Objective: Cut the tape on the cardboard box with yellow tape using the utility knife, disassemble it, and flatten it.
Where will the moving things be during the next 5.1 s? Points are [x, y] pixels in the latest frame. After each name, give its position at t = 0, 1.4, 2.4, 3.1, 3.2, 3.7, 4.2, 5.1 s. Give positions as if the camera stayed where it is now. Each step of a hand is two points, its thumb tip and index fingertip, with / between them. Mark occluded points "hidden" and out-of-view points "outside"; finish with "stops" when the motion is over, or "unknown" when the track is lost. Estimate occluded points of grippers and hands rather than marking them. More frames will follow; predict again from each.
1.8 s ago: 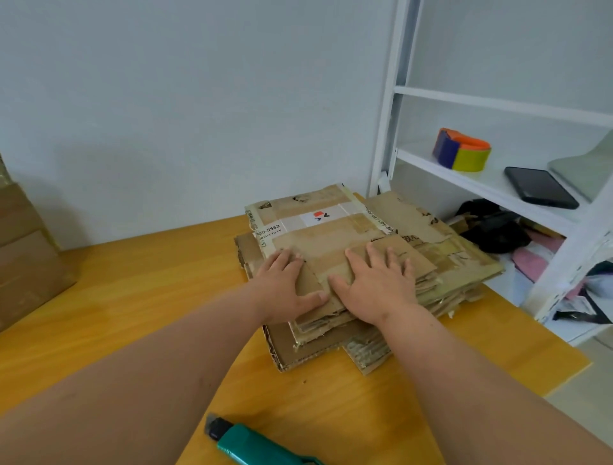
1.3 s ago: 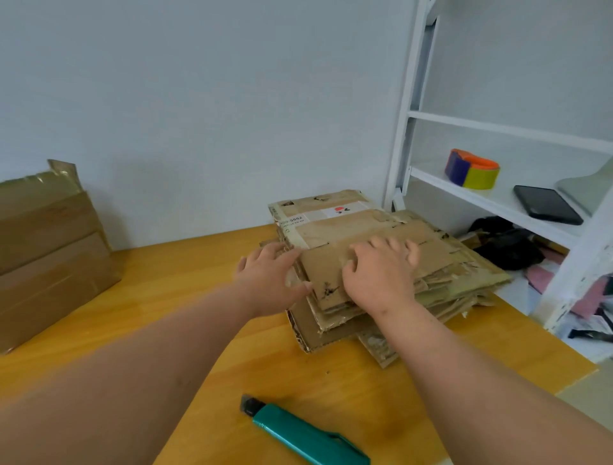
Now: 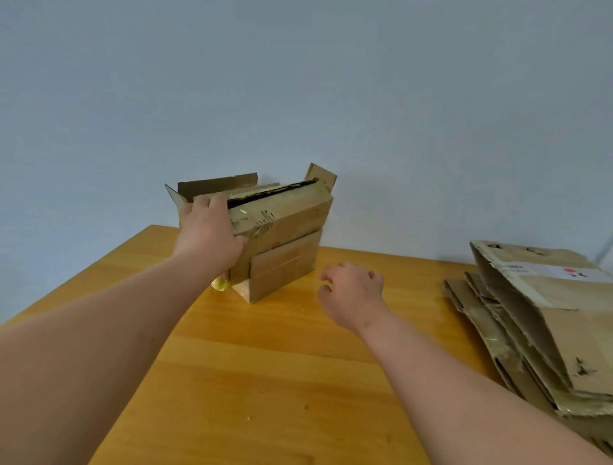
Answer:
cardboard box with yellow tape and red print: [273, 222] [379, 344] [361, 352] [358, 354] [356, 354] [358, 350] [360, 354] [363, 353]
teal utility knife: outside outside outside [482, 451] [469, 444] [400, 430] [354, 432] [320, 420]
left hand: [242, 234]/[223, 193] [320, 313]/[313, 268] [392, 366]/[378, 329] [376, 363]/[384, 332] [355, 366]/[369, 344] [314, 360]/[326, 336] [310, 359]/[324, 337] [308, 357]/[323, 340]
right hand: [326, 281]/[317, 273] [464, 340]/[483, 302] outside/[507, 455] [467, 455]/[462, 429] [454, 449]/[447, 417] [392, 433]/[380, 396] [343, 434]/[337, 394] [313, 423]/[313, 389]

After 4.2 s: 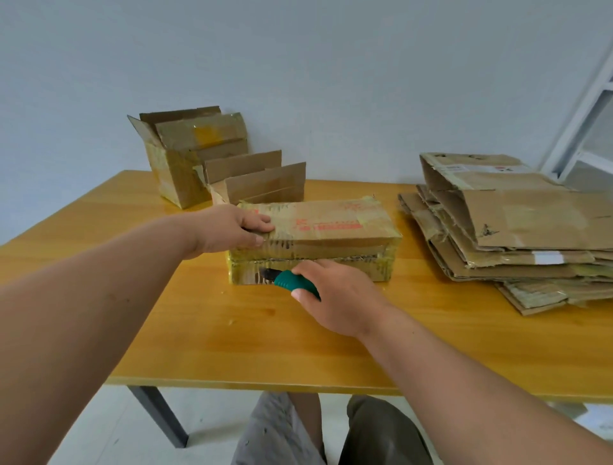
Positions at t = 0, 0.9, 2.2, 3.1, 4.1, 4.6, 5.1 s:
teal utility knife: [302, 285] [275, 279] [404, 276] [448, 269] [420, 284] [420, 290] [433, 309]
left hand: [266, 239]/[279, 226] [265, 238]/[279, 229] [273, 246]/[279, 230] [242, 237]/[285, 212] [341, 245]/[353, 228] stops
right hand: [293, 286]/[290, 264] [269, 281]/[271, 263] [396, 273]/[400, 271] [447, 267]/[438, 276] [423, 276]/[408, 272] [431, 293]/[415, 288] [426, 301]/[405, 288]

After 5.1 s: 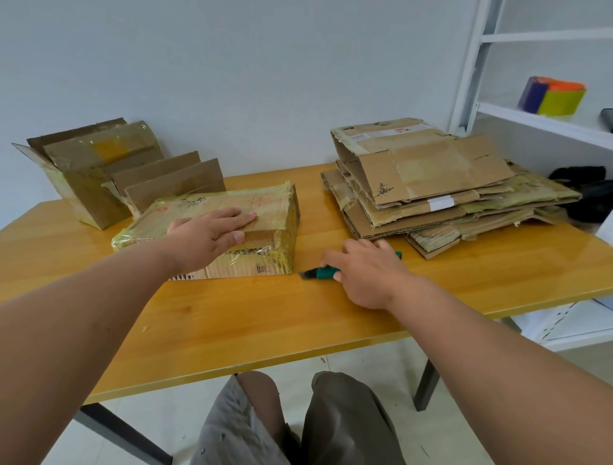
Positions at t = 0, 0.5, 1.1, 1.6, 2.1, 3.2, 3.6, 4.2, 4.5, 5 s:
cardboard box with yellow tape and red print: [216, 232] [215, 232] [216, 233] [217, 234] [221, 221] [220, 217] [219, 215] [228, 222] [227, 229] [249, 232]
teal utility knife: [340, 271] [323, 250] [324, 253] [321, 250] [315, 234] [312, 237] [311, 244] [325, 227] [321, 217] [308, 223]
left hand: [243, 230]/[257, 211] [243, 230]/[257, 212] [244, 230]/[258, 213] [241, 228]/[256, 212] [241, 189]/[251, 186] [242, 187]/[250, 189] [239, 188]/[246, 188] [262, 190]/[262, 182] [232, 208]/[238, 192] [227, 256]/[263, 216]
right hand: [337, 266]/[318, 258] [333, 241]/[315, 238] [334, 241]/[312, 234] [319, 243]/[311, 242] [316, 226]/[310, 226] [311, 230]/[309, 228] [313, 233]/[310, 236] [325, 222]/[323, 229] [319, 217]/[317, 224] [306, 205]/[304, 216]

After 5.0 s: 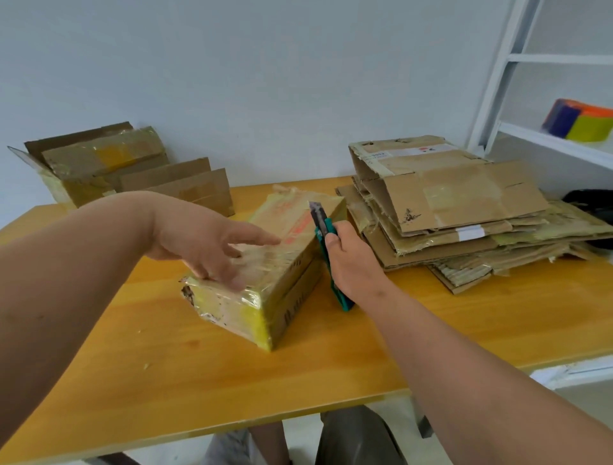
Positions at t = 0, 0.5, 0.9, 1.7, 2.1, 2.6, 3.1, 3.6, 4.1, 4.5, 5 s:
cardboard box with yellow tape and red print: [268, 264] [272, 243] [286, 235] [286, 234] [287, 234] [287, 235] [278, 240] [282, 248] [273, 247] [274, 248] [273, 253]
teal utility knife: [330, 251] [364, 258] [382, 272] [375, 284] [377, 274] [375, 293] [384, 282] [393, 304] [372, 299] stops
left hand: [245, 293]/[283, 243] [296, 264]/[295, 234] [323, 243]/[316, 219] [325, 240]/[316, 221] [322, 240]/[315, 221] [322, 240]/[315, 221] [300, 250]/[289, 242] [218, 262]/[244, 247] [241, 252]/[229, 254] [240, 249]/[230, 254] [233, 253]/[224, 250]
right hand: [329, 231]/[325, 244] [354, 251]/[347, 257] [373, 264]/[362, 276] [371, 286]/[367, 296] [368, 269]/[363, 285] [373, 292]/[371, 303] [374, 277]/[369, 283] [355, 279]/[348, 262] [318, 281]/[299, 252] [320, 280]/[298, 262] [328, 280]/[310, 264]

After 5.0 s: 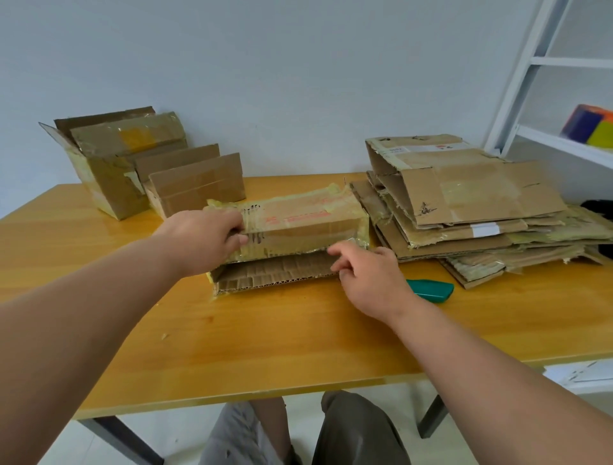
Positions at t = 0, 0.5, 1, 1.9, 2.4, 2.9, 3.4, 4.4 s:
cardboard box with yellow tape and red print: [289, 237] [294, 231] [292, 229] [291, 228] [288, 231] [257, 208] [251, 202] [259, 223]
left hand: [252, 234]/[242, 232] [253, 259]/[257, 225] [248, 205]/[250, 227] [245, 199]/[239, 199] [234, 214]/[241, 210] [218, 206]/[179, 176] [201, 199]/[168, 173] [166, 227]/[166, 195]
right hand: [342, 267]/[324, 250] [345, 243]/[364, 208] [348, 225]/[376, 193] [325, 220]/[381, 188] [367, 214]/[379, 190] [345, 196]/[344, 187] [333, 188]/[328, 185] [352, 228]/[346, 201]

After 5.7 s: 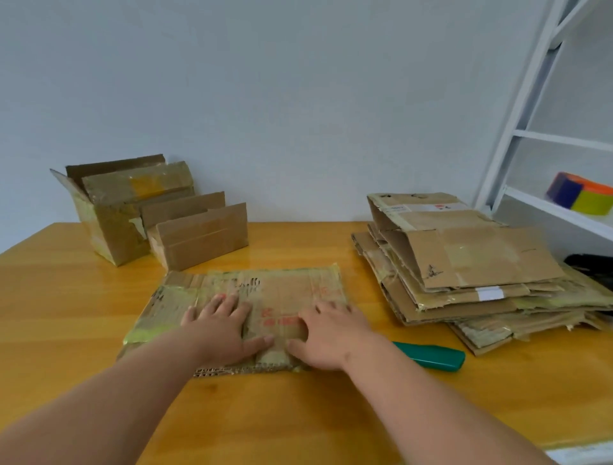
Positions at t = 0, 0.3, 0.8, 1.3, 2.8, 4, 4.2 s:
cardboard box with yellow tape and red print: [244, 319] [247, 320] [248, 319] [259, 324] [453, 242] [463, 232] [468, 226]
left hand: [277, 334]/[250, 300] [268, 327]/[246, 288] [268, 325]/[245, 286] [254, 320]/[238, 289] [412, 240]/[410, 222] [439, 257]/[413, 224] [395, 248]/[370, 219]
right hand: [283, 338]/[300, 305] [280, 328]/[294, 294] [318, 309]/[322, 279] [343, 297]/[347, 276] [495, 262]/[497, 268] [462, 248]/[454, 241] [444, 238]/[430, 238]

